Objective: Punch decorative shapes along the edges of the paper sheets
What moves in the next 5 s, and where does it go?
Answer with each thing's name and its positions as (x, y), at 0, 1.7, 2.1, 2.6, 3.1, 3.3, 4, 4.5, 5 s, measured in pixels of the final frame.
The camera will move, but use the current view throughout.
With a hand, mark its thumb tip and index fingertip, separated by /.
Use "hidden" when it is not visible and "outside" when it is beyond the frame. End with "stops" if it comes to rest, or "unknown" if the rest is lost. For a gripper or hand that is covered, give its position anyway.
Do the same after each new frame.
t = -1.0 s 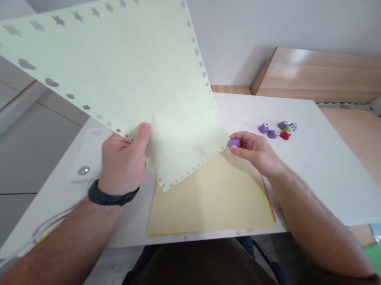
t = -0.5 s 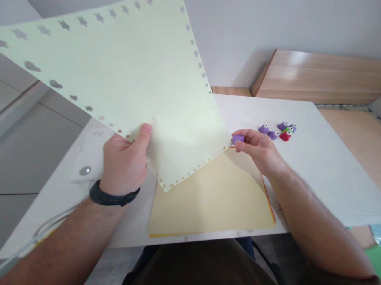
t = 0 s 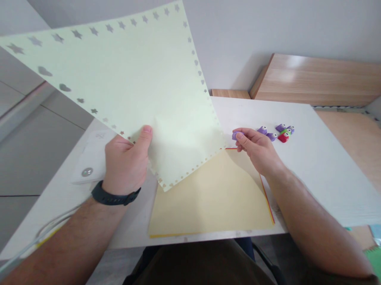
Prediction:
light green sheet with punched border: hidden (206, 197) (212, 203) (217, 205) stops
purple craft punch: (236, 136) (242, 135) (238, 137) (234, 134) (218, 127) (219, 127) (221, 126) (220, 133) (206, 130)
right hand: (237, 135)/(233, 133) (250, 125)/(238, 135) (245, 127)/(234, 138) (238, 125)/(230, 134) (214, 118)/(221, 132) (215, 118)/(222, 132) (222, 116)/(219, 132) (220, 123)/(216, 133) (206, 119)/(204, 131)

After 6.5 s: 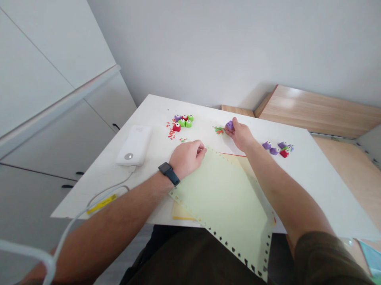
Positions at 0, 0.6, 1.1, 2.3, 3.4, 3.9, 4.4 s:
purple craft punch: (230, 126) (220, 121) (231, 130) (223, 129) (235, 124) (236, 123) (231, 125)
left hand: (206, 150)/(204, 152) (206, 150)/(205, 152) (206, 151)/(204, 152) (207, 157)/(204, 152) (206, 159)/(204, 152) (205, 158)/(204, 153) (205, 156)/(205, 156)
right hand: (235, 113)/(231, 125) (223, 110)/(220, 120) (232, 119)/(227, 130) (226, 119)/(222, 129) (240, 114)/(236, 123) (240, 113)/(235, 122) (236, 113)/(232, 123)

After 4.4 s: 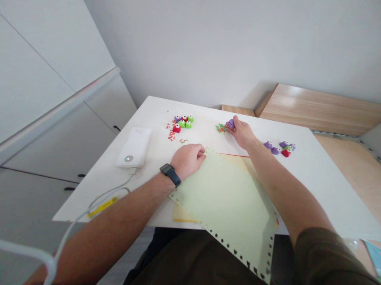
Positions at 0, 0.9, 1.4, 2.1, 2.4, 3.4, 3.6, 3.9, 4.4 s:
light green sheet with punched border: (227, 206) (227, 206) (227, 206) (227, 206) (225, 203) (225, 169) (226, 166) (228, 165) (229, 163)
purple craft punch: (231, 124) (224, 128) (218, 128) (231, 127) (242, 128) (274, 135) (276, 135) (284, 142) (273, 148)
left hand: (205, 156)/(205, 156) (205, 154)/(204, 157) (205, 154)/(204, 156) (205, 154)/(204, 156) (206, 152)/(204, 153) (196, 136)/(193, 136) (194, 134)/(191, 135) stops
right hand: (235, 113)/(231, 122) (227, 118)/(223, 127) (220, 116)/(217, 127) (234, 116)/(229, 127) (248, 119)/(240, 129) (279, 131)/(277, 133) (281, 131)/(281, 131) (288, 133)/(281, 136) (275, 132)/(264, 139)

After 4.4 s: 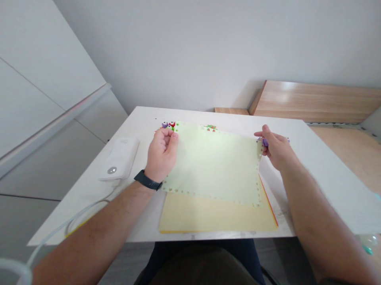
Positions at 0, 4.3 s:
light green sheet with punched border: (214, 165) outside
left hand: (177, 135)/(175, 137) (190, 159)/(183, 151)
right hand: (264, 126)/(255, 136) outside

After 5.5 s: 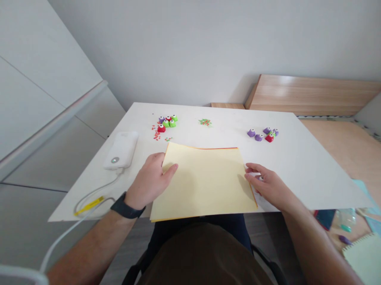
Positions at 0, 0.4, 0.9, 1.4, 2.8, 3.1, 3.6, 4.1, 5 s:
purple craft punch: (260, 177) (256, 178) (261, 173) hidden (281, 170) (283, 171) (283, 172) (286, 171) (262, 164)
stack of yellow and orange paper: (204, 181) (202, 182) (203, 178) (208, 147) (210, 148) (211, 150) (211, 151) (211, 149) (206, 172)
left hand: (178, 165)/(175, 162) (179, 165)/(175, 156) (180, 167)/(174, 150) (175, 153)/(153, 126) (161, 150)/(163, 138) (158, 150)/(162, 137) (159, 154)/(164, 141) (162, 153)/(167, 144) (173, 152)/(171, 159)
right hand: (246, 173)/(244, 166) (243, 175)/(241, 168) (247, 170)/(247, 160) (263, 154)/(264, 157) (264, 158)/(263, 156) (266, 159)/(266, 157) (265, 160)/(266, 164) (266, 159)/(267, 161) (248, 161)/(252, 168)

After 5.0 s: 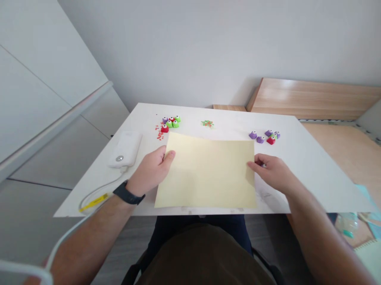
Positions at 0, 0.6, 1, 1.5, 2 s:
purple craft punch: (264, 165) (254, 155) (249, 149) (243, 143) (245, 143)
left hand: (176, 152)/(174, 159) (182, 154)/(177, 141) (205, 154)/(203, 143) (204, 156)/(201, 148) (204, 156)/(201, 147)
right hand: (250, 163)/(254, 169) (242, 163)/(245, 163) (240, 142)/(242, 145) (241, 136)/(237, 137) (243, 136)/(239, 136)

